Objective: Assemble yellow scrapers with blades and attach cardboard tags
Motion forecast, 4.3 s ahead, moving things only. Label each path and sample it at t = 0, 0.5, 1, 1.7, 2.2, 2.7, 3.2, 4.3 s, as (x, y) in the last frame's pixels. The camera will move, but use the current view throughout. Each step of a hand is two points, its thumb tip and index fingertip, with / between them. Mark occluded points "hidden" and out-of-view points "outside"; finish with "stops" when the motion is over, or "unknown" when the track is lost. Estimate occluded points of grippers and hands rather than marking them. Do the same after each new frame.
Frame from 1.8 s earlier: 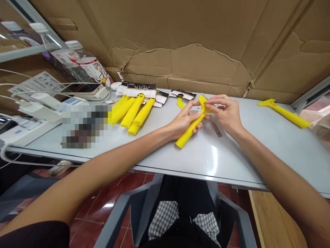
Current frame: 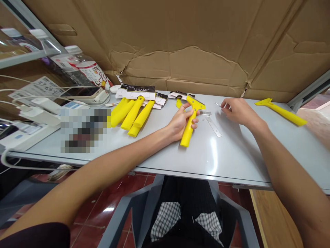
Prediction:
purple and red screwdriver: (225, 107) (220, 106) (217, 105) stops
right hand: (224, 110)/(222, 110) (214, 105)/(209, 104) (214, 105)/(211, 108) (214, 104)/(210, 107) (213, 105)/(210, 109) (215, 105)/(211, 110) (216, 107)/(210, 109) (215, 100)/(216, 102)

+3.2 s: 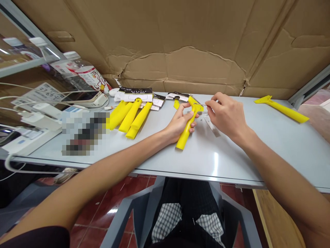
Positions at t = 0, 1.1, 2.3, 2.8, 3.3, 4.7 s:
right hand: (213, 106)/(207, 108) (211, 99)/(213, 102) (213, 102)/(211, 99) (210, 103)/(211, 97) (212, 104)/(212, 98) (208, 102)/(211, 103)

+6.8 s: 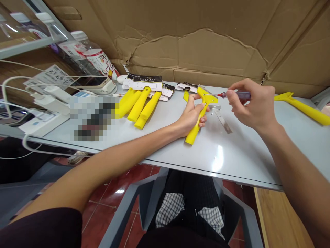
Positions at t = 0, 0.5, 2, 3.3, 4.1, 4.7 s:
right hand: (227, 91)/(227, 92) (226, 93)/(229, 92) (227, 99)/(232, 96) (230, 96)/(228, 92) (232, 89)/(230, 89) (226, 92)/(229, 93)

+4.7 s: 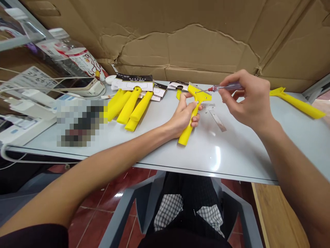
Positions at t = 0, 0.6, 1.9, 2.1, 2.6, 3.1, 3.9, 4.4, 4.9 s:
purple and red screwdriver: (219, 88) (222, 92) (220, 91) (221, 90) (220, 92) (224, 93) (222, 90) (220, 91) (221, 93)
right hand: (218, 90)/(221, 90) (220, 89)/(226, 89) (218, 95)/(214, 95) (219, 92)/(215, 93) (219, 95)/(217, 92) (224, 87)/(231, 93) (219, 92)/(223, 90) (217, 92)/(220, 91) (220, 88)/(220, 91)

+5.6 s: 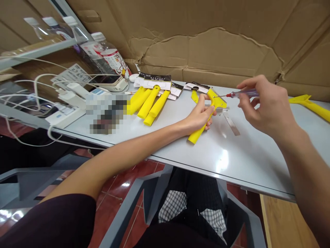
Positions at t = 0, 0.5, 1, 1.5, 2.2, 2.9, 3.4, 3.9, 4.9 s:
right hand: (240, 98)/(236, 89) (244, 94)/(239, 85) (240, 99)/(236, 96) (241, 93)/(237, 95) (235, 97)/(241, 95) (235, 97)/(245, 95) (236, 98)/(239, 97) (236, 98)/(241, 96) (235, 100)/(237, 96)

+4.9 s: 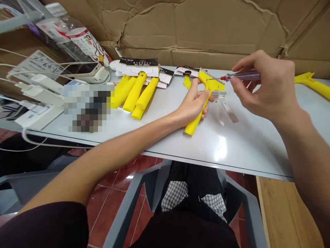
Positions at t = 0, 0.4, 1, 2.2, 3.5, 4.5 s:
yellow scraper: (200, 108) (198, 108) (199, 109) (198, 109) (197, 92) (220, 89)
purple and red screwdriver: (232, 77) (236, 74) (237, 77) (235, 77) (244, 86) (235, 81)
left hand: (213, 89)/(208, 81) (215, 88)/(209, 79) (213, 91)/(208, 81) (213, 91)/(208, 85) (201, 73)/(201, 76) (186, 69)/(185, 66)
right hand: (233, 82)/(236, 75) (232, 81)/(240, 74) (229, 78)/(241, 79) (231, 81)/(235, 78) (247, 92)/(242, 89) (216, 89)/(221, 92)

